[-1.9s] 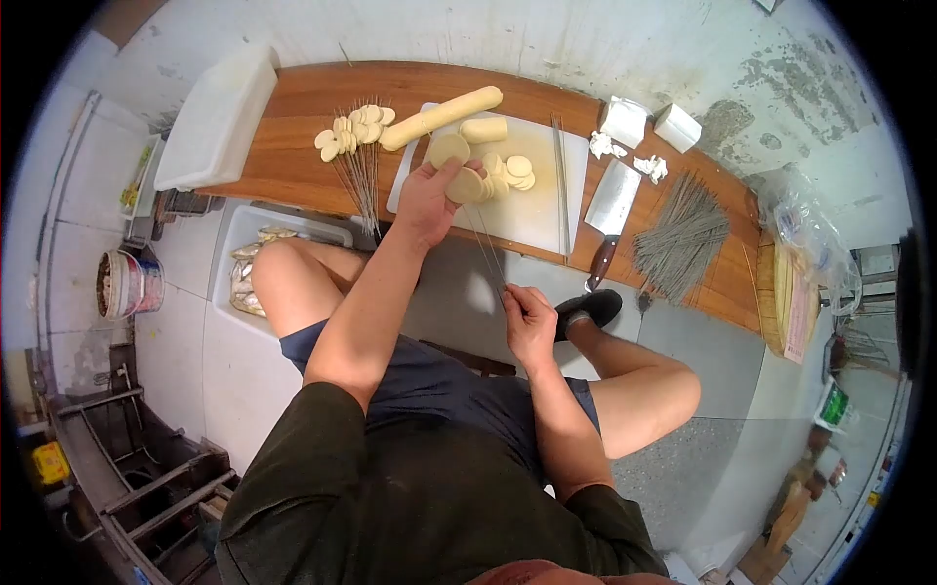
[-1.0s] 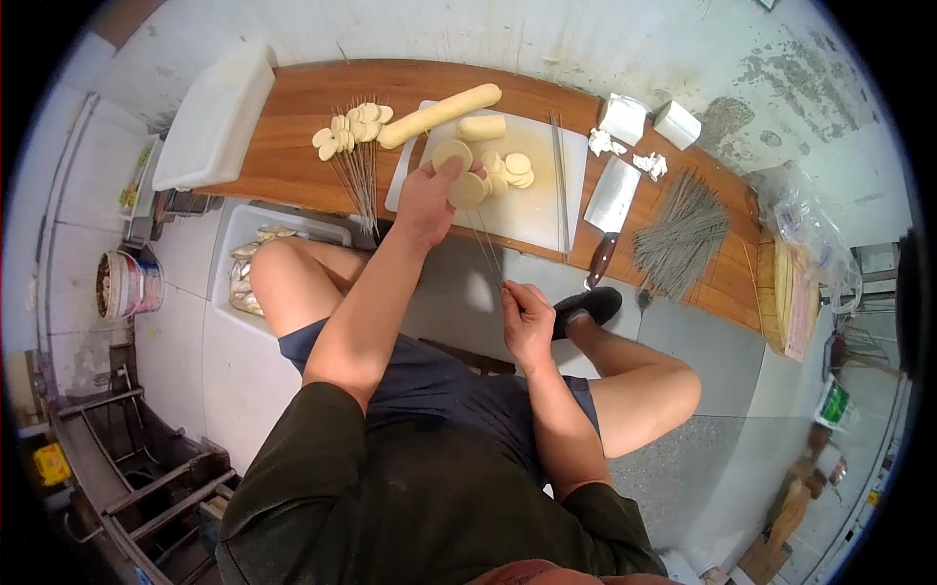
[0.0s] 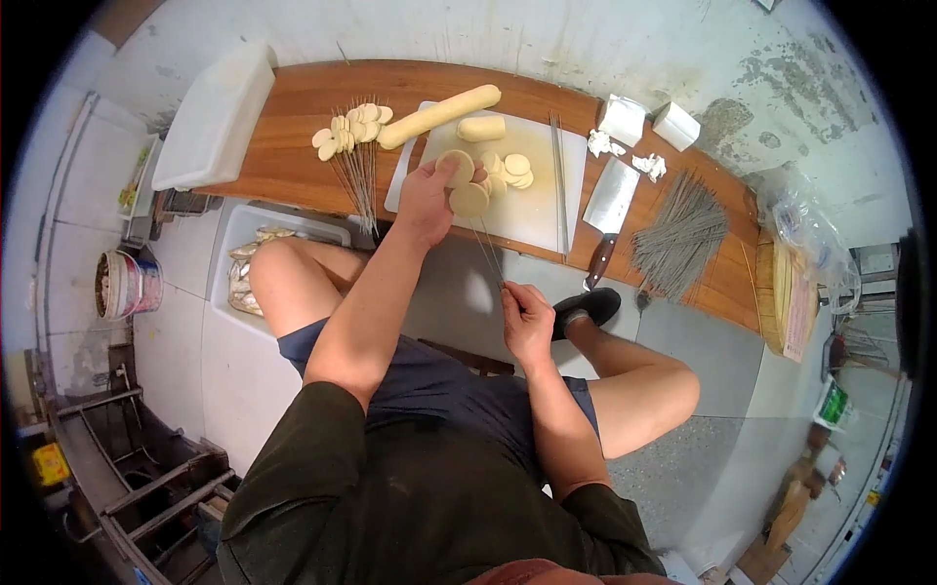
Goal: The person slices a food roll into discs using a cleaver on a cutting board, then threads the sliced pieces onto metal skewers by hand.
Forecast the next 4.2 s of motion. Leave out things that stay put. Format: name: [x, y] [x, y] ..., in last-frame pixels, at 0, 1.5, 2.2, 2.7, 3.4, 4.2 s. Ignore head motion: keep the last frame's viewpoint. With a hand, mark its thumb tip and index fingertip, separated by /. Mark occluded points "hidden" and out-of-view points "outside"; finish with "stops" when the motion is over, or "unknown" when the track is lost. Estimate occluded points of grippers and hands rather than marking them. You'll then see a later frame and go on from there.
pair of metal skewers: [485, 241] [487, 244] [488, 254] [466, 240] [533, 171] [536, 186]
pale yellow food disc: [468, 200] [474, 209] [482, 231] [455, 211] [528, 140] [531, 143]
pale yellow food disc: [455, 167] [462, 176] [476, 201] [447, 187] [524, 123] [527, 126]
left hand: [455, 158]/[467, 160] [458, 158]/[471, 163] [473, 183]/[485, 189] [435, 171]/[444, 176] [472, 192]/[465, 175] [475, 190]/[470, 189]
right hand: [507, 293]/[508, 285] [506, 290]/[507, 281] [503, 288]/[502, 282] [493, 288]/[489, 294] [548, 202]/[554, 207] [569, 201]/[571, 206]

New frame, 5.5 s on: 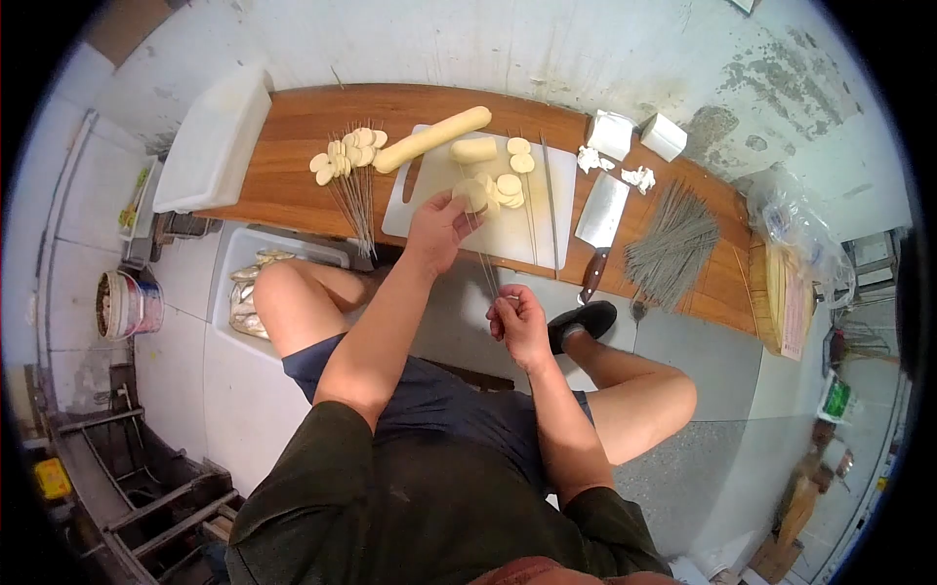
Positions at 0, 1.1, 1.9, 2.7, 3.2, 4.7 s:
pale yellow food disc: [468, 196] [430, 155] [438, 158] [449, 168] [450, 172] [493, 226]
left hand: [462, 194]/[469, 191] [420, 160]/[427, 151] [430, 162]/[436, 154] [435, 167]/[446, 163] [435, 167]/[445, 162] [482, 214]/[492, 217]

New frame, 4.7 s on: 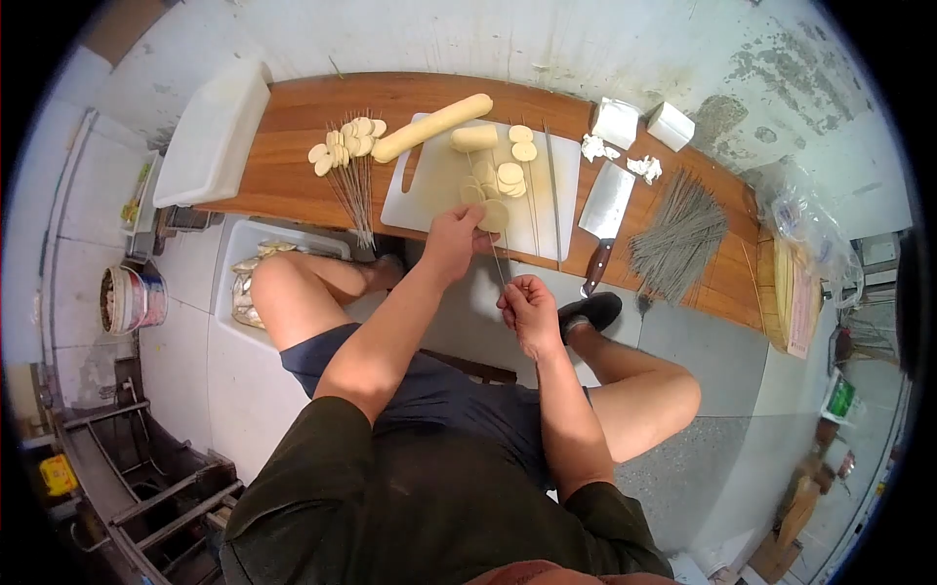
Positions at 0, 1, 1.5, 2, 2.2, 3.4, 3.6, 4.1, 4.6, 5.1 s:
pair of metal skewers: [495, 253] [516, 239] [495, 247] stops
pale yellow food disc: [492, 216] [513, 217] [488, 225] stops
pale yellow food disc: [471, 193] [466, 193] [447, 170] [440, 152] stops
left hand: [481, 204]/[491, 207] [464, 195]/[457, 193] [445, 175]/[448, 167] [433, 155]/[440, 144] [432, 153]/[441, 144] [430, 152]/[439, 144] [431, 152]/[440, 144] [432, 151]/[441, 144] stops
right hand: [508, 285]/[507, 286] [528, 281]/[520, 278] [514, 289]/[508, 287] stops

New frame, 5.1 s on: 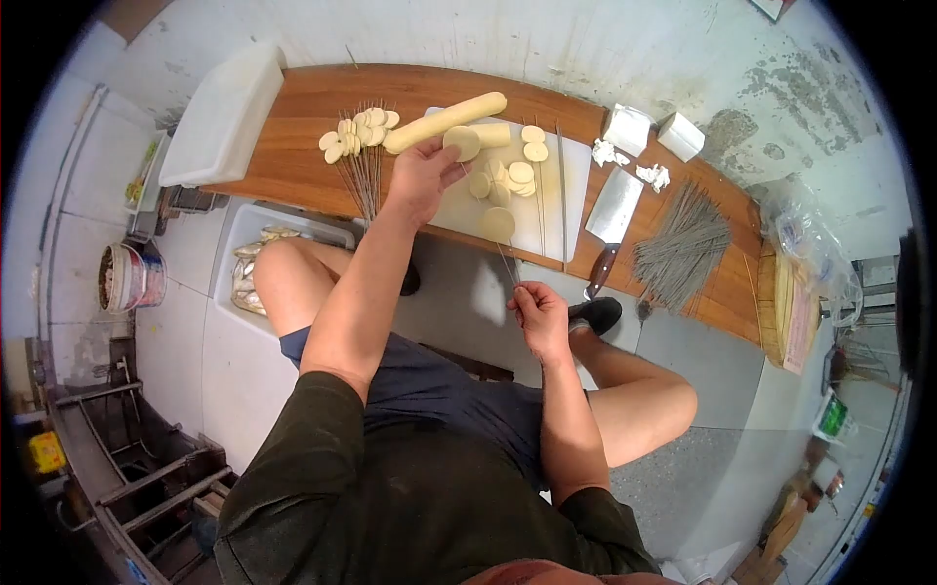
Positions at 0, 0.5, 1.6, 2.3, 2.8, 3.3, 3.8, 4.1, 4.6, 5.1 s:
pair of metal skewers: [502, 246] [501, 245] [502, 243] [502, 243] [506, 242] [510, 239] [512, 240] [497, 243] [484, 230] [483, 231]
pale yellow food disc: [498, 224] [497, 223] [498, 220] [498, 222] [501, 219] [507, 217] [508, 214] [471, 176] [445, 148] [443, 147]
pale yellow food disc: [461, 143] [468, 151] [474, 161] [475, 166] [491, 182] [498, 184] [496, 181] [456, 147] [428, 116] [425, 117]
left hand: [454, 147]/[460, 139] [463, 155]/[468, 148] [461, 152]/[471, 154] [461, 154]/[472, 155] [477, 169]/[486, 172] [487, 173]/[498, 176] [498, 190]/[514, 194] [462, 158]/[473, 154] [446, 140]/[451, 127] [443, 139]/[450, 127]

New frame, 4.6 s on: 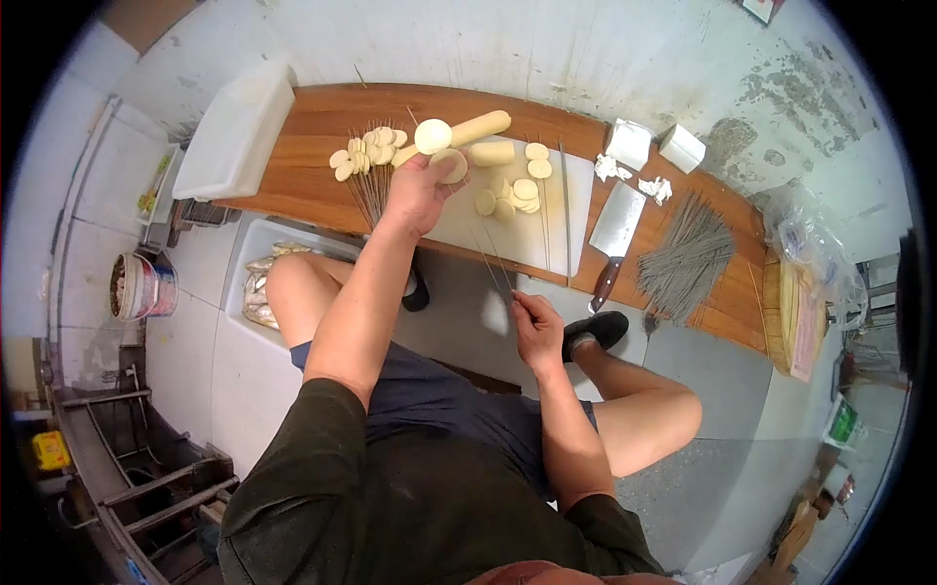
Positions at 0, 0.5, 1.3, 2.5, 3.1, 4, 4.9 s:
pale yellow food disc: [449, 167] [447, 166] [451, 168] [466, 177] [473, 184] [480, 189] [481, 192]
pale yellow food disc: [433, 136] [430, 137] [436, 138] [451, 147] [458, 150] [466, 157] [467, 161]
left hand: [451, 159]/[456, 146] [448, 158]/[455, 146] [454, 159]/[459, 147] [470, 163]/[474, 157] [474, 169]/[479, 163] stops

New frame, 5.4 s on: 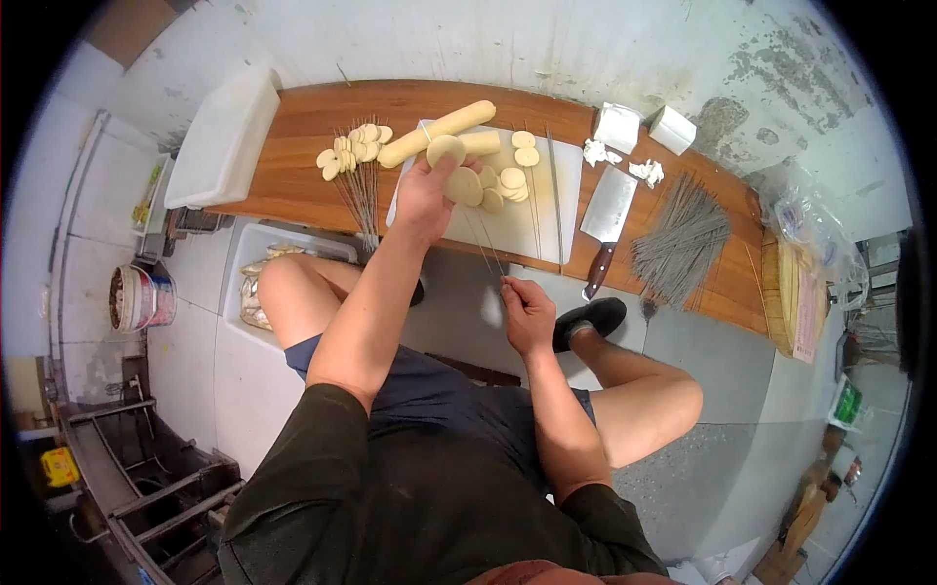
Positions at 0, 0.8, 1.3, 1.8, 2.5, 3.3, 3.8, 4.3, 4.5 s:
pair of metal skewers: [485, 238] [485, 238] [485, 239] [485, 240] [491, 247] [485, 253] [541, 182] [533, 197] [533, 197]
pale yellow food disc: [463, 186] [467, 188] [469, 196] [469, 202] [483, 218] [478, 227] [532, 149] [524, 152] [524, 152]
pale yellow food disc: [445, 152] [452, 156] [456, 166] [458, 171] [476, 187] [469, 199] [527, 130] [519, 134] [519, 134]
left hand: [451, 151]/[460, 146] [456, 148]/[462, 142] [458, 160]/[466, 156] [457, 152]/[468, 154] [474, 173]/[486, 176] [467, 183]/[478, 188] [460, 182]/[456, 181] [470, 197]/[466, 184] [466, 202]/[461, 194]
right hand: [507, 287]/[505, 281] [508, 285]/[507, 279] [507, 283]/[506, 277] [506, 285]/[504, 279] [505, 283]/[505, 277] [498, 289]/[496, 288] [539, 202]/[534, 213] [557, 210]/[566, 214] [559, 209]/[564, 216]

